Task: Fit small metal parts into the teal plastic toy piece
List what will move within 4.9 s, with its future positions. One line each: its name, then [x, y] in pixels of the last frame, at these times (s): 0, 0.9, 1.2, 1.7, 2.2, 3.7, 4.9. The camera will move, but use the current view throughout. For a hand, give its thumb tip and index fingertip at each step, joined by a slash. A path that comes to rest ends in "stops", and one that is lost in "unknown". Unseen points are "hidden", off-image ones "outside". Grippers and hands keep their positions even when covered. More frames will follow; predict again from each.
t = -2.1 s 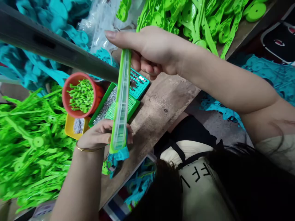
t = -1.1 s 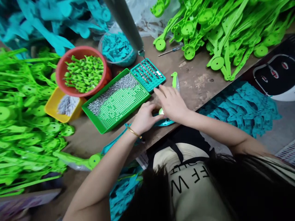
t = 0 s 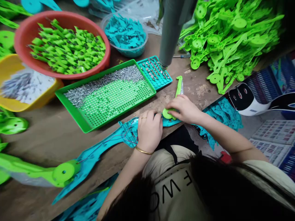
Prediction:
green toy limb with translucent blade: [178, 93] [181, 91] [180, 94] [181, 97] [181, 98] [183, 96] [180, 103]
long teal plastic toy body: [133, 131] [131, 128] [130, 128] [130, 131] [129, 132] [133, 129] [122, 138]
left hand: [163, 118]/[162, 117] [162, 119]/[163, 119] [162, 119]/[163, 120] [161, 119]/[162, 120] [163, 120]/[163, 121] [166, 125]/[164, 119] [136, 126]/[140, 123]
right hand: [169, 112]/[167, 110] [170, 113]/[168, 111] [170, 118]/[167, 113] [171, 122]/[168, 115] [167, 125]/[165, 111] [171, 125]/[166, 113] [148, 133]/[144, 131]

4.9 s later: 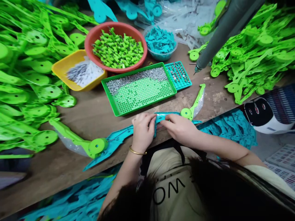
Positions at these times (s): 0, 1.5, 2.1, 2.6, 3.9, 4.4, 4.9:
left hand: [155, 118]/[158, 117] [153, 122]/[153, 120] [152, 122]/[153, 125] [153, 121]/[153, 124] [159, 121]/[161, 119] stops
right hand: [165, 126]/[161, 124] [157, 119]/[152, 117] [155, 124]/[152, 121] [157, 125]/[156, 124] [162, 118]/[163, 117] [163, 117]/[162, 116] [169, 117]/[170, 114]

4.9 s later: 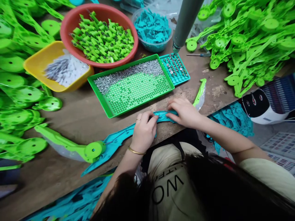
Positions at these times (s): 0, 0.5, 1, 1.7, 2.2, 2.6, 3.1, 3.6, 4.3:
right hand: [167, 116]/[168, 112] [162, 117]/[162, 116] [159, 115]/[159, 115] [162, 116]/[161, 115] [161, 115]/[160, 115] [161, 114]/[162, 114] [161, 115]/[161, 115] [162, 113]/[162, 113] [170, 119]/[169, 118]

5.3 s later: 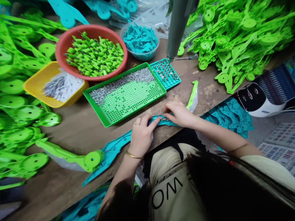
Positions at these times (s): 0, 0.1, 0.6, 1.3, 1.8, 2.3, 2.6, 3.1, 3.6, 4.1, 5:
right hand: [165, 114]/[165, 113] [169, 114]/[168, 113] [171, 117]/[171, 117] [163, 119]/[161, 117] [163, 115]/[165, 115] [173, 121]/[172, 120] [172, 120]/[173, 120] [172, 119]/[172, 120] [163, 120]/[163, 119] [165, 117]/[164, 117] [171, 123]/[169, 120]

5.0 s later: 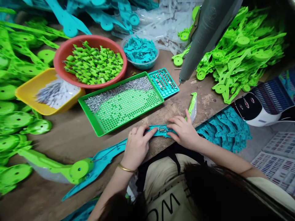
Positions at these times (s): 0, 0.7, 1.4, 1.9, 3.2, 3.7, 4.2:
left hand: [148, 135]/[157, 128] [147, 135]/[156, 128] [147, 134]/[153, 126] [141, 140]/[142, 133] [146, 138]/[146, 135] [151, 138]/[153, 133] [152, 133]/[153, 131]
right hand: [168, 132]/[167, 129] [170, 130]/[170, 131] [170, 131]/[170, 131] [170, 129]/[171, 130] [153, 135]/[147, 134] [155, 133]/[156, 133] [157, 131]/[158, 131]

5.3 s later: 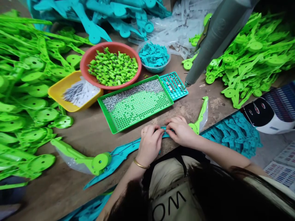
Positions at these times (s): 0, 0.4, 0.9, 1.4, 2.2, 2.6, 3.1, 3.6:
green toy limb with translucent blade: [202, 117] [202, 117] [202, 117] [202, 117] [202, 117] [202, 117] [202, 117] [206, 106]
long teal plastic toy body: [150, 136] [150, 136] [145, 133] [148, 133] stops
left hand: [162, 134]/[165, 131] [161, 135]/[165, 133] [155, 131]/[158, 128] [167, 134]/[164, 126] [165, 133]/[163, 126] stops
right hand: [166, 131]/[167, 133] [167, 130]/[167, 131] [174, 128]/[172, 124] [175, 128]/[175, 127] [176, 128]/[175, 126] [175, 127]/[174, 125] [176, 129]/[176, 127] [181, 129]/[178, 121]

